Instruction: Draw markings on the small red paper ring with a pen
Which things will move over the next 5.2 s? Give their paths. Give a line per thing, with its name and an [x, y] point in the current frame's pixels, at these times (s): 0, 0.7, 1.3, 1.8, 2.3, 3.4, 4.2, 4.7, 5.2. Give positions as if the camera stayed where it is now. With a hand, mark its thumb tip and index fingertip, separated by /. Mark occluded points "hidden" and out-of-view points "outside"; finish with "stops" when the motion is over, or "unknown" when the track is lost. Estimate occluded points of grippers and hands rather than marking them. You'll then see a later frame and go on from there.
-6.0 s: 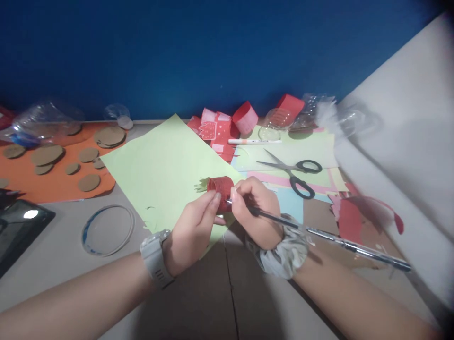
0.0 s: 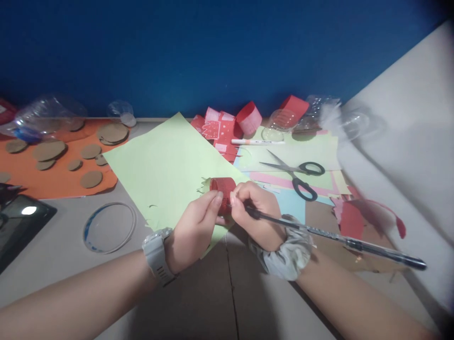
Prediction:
black ballpoint pen: [321, 233] [325, 260] [319, 240] [321, 237] [320, 236] [331, 241] [331, 246] [328, 246] [322, 239]
right hand: [230, 198]/[242, 210] [237, 209]/[249, 222] [234, 197]/[243, 207] [232, 197]/[242, 207] [232, 195]/[242, 205] [230, 200]/[243, 213] [230, 201]/[241, 214] [228, 201]/[241, 214] [233, 195]/[240, 208]

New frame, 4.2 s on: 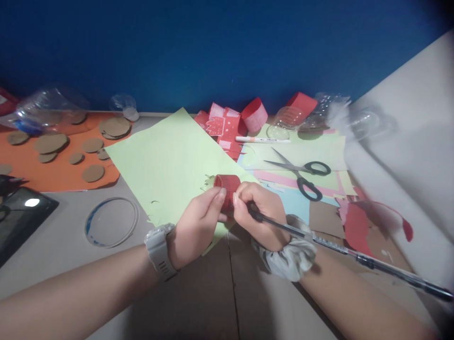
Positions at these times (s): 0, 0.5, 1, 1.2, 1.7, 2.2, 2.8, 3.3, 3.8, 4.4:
black ballpoint pen: [339, 248] [336, 248] [330, 241] [331, 242] [337, 246] [335, 264] [319, 249] [324, 246] stops
left hand: [228, 190]/[226, 210] [227, 191]/[229, 210] [230, 189]/[233, 207] [232, 189]/[232, 208] [229, 187]/[237, 202] [231, 190]/[238, 204] [230, 190]/[234, 204] stops
right hand: [233, 199]/[245, 212] [232, 199]/[244, 212] [237, 193]/[244, 206] [236, 196]/[246, 209] [246, 197]/[255, 212] [247, 205]/[256, 220] [238, 196]/[245, 207] stops

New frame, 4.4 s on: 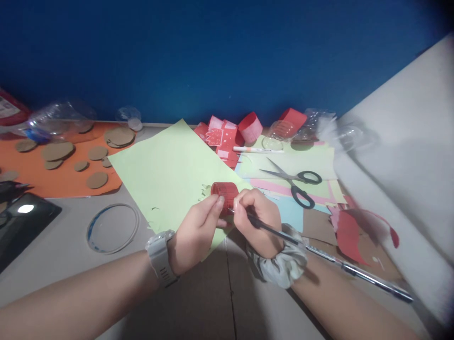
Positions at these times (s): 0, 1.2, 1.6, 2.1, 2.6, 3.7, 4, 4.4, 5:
black ballpoint pen: [316, 251] [325, 266] [323, 270] [321, 272] [323, 267] [313, 233] [311, 235] [311, 233] [316, 234]
left hand: [227, 197]/[230, 213] [225, 195]/[233, 209] [227, 191]/[238, 203] [228, 194]/[238, 206] [228, 194]/[233, 212] [230, 200]/[235, 216] stops
right hand: [234, 204]/[242, 215] [244, 209]/[252, 223] [244, 210]/[252, 227] [240, 214]/[251, 229] [242, 215]/[252, 228] [237, 195]/[246, 209] [239, 193]/[247, 207] [239, 193]/[247, 206] [235, 198]/[244, 210]

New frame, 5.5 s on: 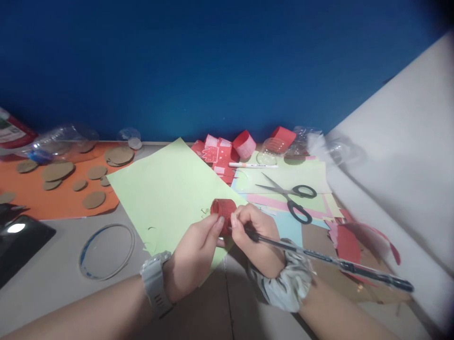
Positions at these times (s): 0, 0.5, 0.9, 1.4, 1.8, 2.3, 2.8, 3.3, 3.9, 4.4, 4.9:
black ballpoint pen: [316, 255] [321, 274] [323, 291] [326, 284] [315, 286] [324, 299] [323, 287] [307, 250] stops
left hand: [227, 217]/[232, 235] [226, 214]/[235, 227] [224, 212]/[234, 211] [218, 209]/[228, 209] [226, 215]/[233, 228] [231, 231]/[234, 244] [226, 220]/[229, 234] [226, 218]/[231, 229] stops
right hand: [232, 218]/[242, 232] [239, 222]/[247, 236] [242, 232]/[254, 249] [250, 226]/[252, 237] [239, 231]/[249, 242] [251, 234]/[243, 239] [249, 227]/[249, 237] [236, 209]/[244, 223] stops

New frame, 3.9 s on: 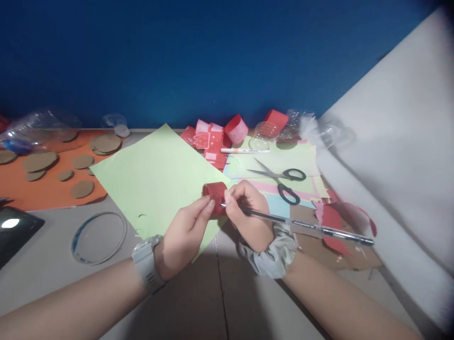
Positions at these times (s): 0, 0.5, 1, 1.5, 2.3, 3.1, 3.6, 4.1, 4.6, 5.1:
black ballpoint pen: [293, 223] [294, 222] [293, 224] [293, 223] [297, 226] [306, 230] [300, 232] stops
right hand: [225, 193]/[234, 206] [226, 194]/[235, 207] [225, 194]/[235, 206] [225, 194]/[234, 207] [227, 194]/[235, 207] [224, 199]/[234, 211] [224, 198]/[234, 209] [223, 201]/[234, 213] [223, 201]/[234, 213] [221, 205]/[235, 215]

